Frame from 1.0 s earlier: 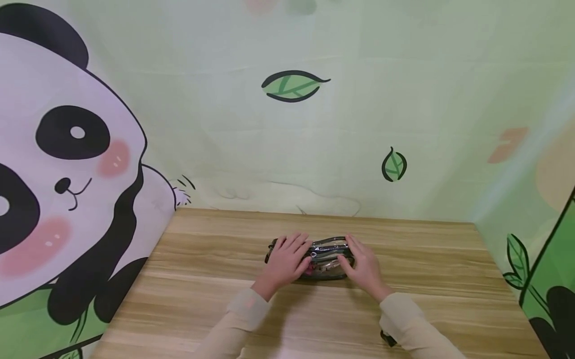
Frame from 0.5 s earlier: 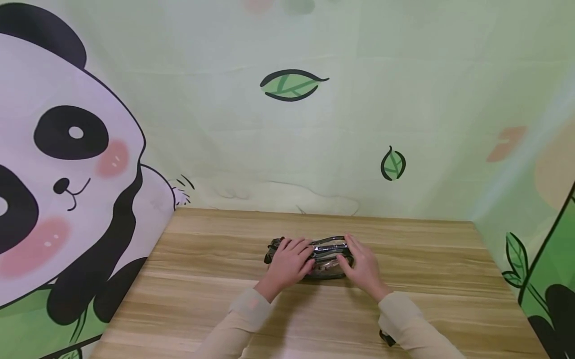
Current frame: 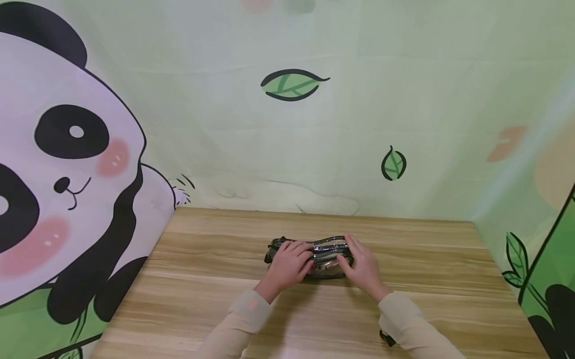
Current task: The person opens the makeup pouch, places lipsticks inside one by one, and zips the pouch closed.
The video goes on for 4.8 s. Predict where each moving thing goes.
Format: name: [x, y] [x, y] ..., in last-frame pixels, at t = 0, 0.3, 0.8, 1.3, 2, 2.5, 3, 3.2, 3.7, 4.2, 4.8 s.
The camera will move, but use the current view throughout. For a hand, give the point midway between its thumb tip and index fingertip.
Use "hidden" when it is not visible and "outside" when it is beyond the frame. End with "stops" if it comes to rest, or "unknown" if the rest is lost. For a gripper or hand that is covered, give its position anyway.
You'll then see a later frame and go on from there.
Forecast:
left hand: [308, 251] [306, 250] [302, 250] [299, 250] [301, 252] [305, 253] [307, 252] [306, 249] [304, 245] [303, 244] [295, 245]

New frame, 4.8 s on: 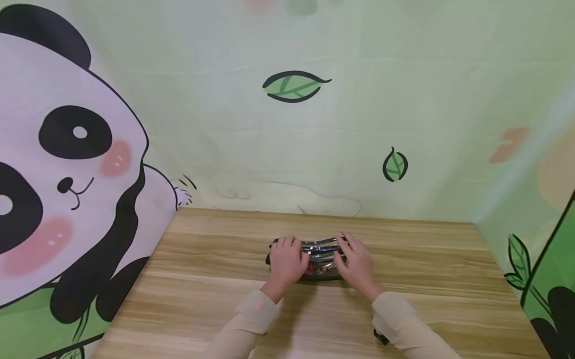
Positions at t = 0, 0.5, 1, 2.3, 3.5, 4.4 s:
left hand: [296, 246] [293, 246] [285, 246] [268, 241] [263, 245] [264, 245]

